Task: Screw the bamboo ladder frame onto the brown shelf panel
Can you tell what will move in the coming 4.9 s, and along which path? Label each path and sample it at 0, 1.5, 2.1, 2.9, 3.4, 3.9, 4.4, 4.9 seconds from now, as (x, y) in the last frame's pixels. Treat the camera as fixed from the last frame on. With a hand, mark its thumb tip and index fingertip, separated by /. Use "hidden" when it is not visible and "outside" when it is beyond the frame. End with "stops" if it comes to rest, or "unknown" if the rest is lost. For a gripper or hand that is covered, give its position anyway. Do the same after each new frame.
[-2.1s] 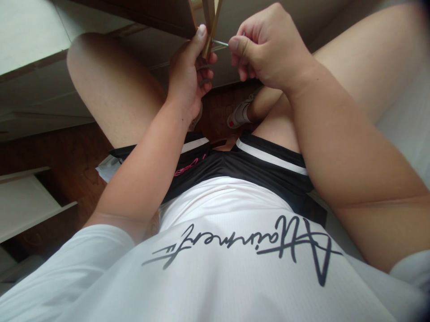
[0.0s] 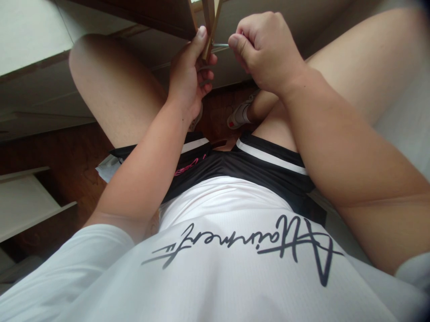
left hand: (208, 27)/(208, 47) (210, 21)/(219, 47) (206, 25)/(217, 30) (203, 24)/(221, 47) stops

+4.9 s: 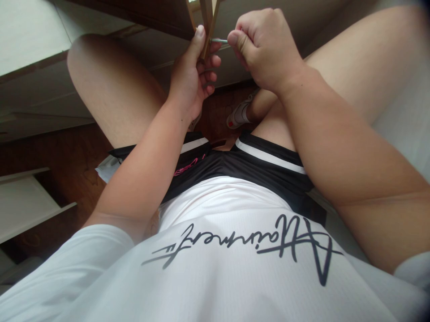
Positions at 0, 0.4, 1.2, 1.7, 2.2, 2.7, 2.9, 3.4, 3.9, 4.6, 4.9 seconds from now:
small screwdriver: (226, 41) (227, 43) (227, 40) (227, 39) (226, 37) (227, 38) (227, 39) (227, 40) (232, 48) (225, 39) (226, 39)
left hand: (204, 24)/(218, 46) (206, 24)/(218, 45) (203, 27)/(214, 30) (203, 25)/(214, 42) (203, 26)/(212, 35) (202, 27)/(198, 30) (200, 29)/(195, 11) (204, 27)/(212, 39) (206, 26)/(213, 21) (202, 23)/(209, 41) (205, 22)/(209, 42)

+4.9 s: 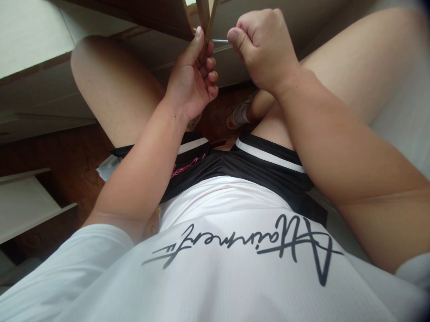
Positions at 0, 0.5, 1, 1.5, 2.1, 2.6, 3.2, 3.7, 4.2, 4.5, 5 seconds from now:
small screwdriver: (226, 41) (224, 43) (223, 43) (223, 43) (224, 47) (224, 47) (226, 48) (226, 46) (227, 50) stops
left hand: (206, 24)/(209, 44) (203, 25)/(212, 47) (198, 26)/(214, 49) (203, 24)/(210, 30) (200, 25)/(214, 43) (203, 26)/(210, 29) (204, 28)/(208, 20) (200, 26)/(204, 27) (205, 30)/(206, 45) (204, 31)/(210, 48) (206, 31)/(212, 46)
right hand: (228, 32)/(238, 58) (226, 35)/(233, 58) (225, 34)/(232, 55) (225, 33)/(233, 53) (226, 32)/(232, 64) (225, 29)/(234, 62) (225, 29)/(231, 65) (225, 29)/(230, 65) (226, 30)/(235, 65) stops

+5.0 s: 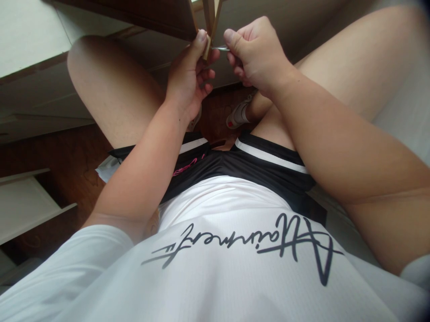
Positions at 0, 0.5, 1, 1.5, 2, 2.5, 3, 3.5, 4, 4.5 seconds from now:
small screwdriver: (226, 49) (230, 48) (232, 47) (232, 44) (232, 43) (236, 43) (233, 47) (229, 51) (231, 56) (229, 61)
bamboo ladder frame: (213, 18) (214, 20) (214, 21) (214, 20) (214, 20) (215, 18) outside hidden hidden hidden
brown shelf panel: (148, 14) (149, 15) (149, 16) (149, 15) (149, 15) (150, 15) outside outside outside outside
left hand: (205, 30)/(211, 45) (208, 32)/(211, 45) (209, 31)/(211, 44) (206, 32)/(213, 45) (209, 31)/(212, 45) (208, 33)/(209, 37) (208, 42)/(200, 41) (208, 52)/(203, 55) stops
right hand: (225, 33)/(233, 63) (228, 31)/(240, 57) (231, 29)/(242, 55) (231, 25)/(240, 57) (232, 20)/(241, 55) (237, 28)/(246, 55) (233, 28)/(244, 59) (228, 26)/(242, 67) (232, 42)/(247, 72) (232, 48)/(244, 77)

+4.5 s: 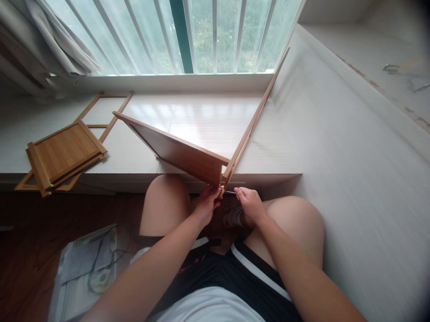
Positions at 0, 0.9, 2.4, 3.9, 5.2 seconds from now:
right hand: (235, 188)/(241, 201) (234, 190)/(238, 201) (233, 189)/(234, 202) (234, 190)/(236, 199) (233, 191)/(231, 201)

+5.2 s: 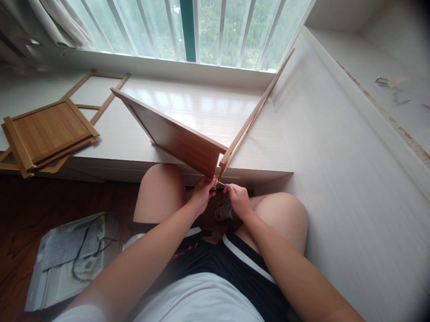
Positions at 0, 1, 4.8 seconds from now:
bamboo ladder frame: (256, 112) (255, 115) (220, 126)
brown shelf panel: (176, 139) (177, 138) (152, 131)
right hand: (228, 185)/(225, 194) (225, 185)/(225, 192) (370, 110)/(383, 110)

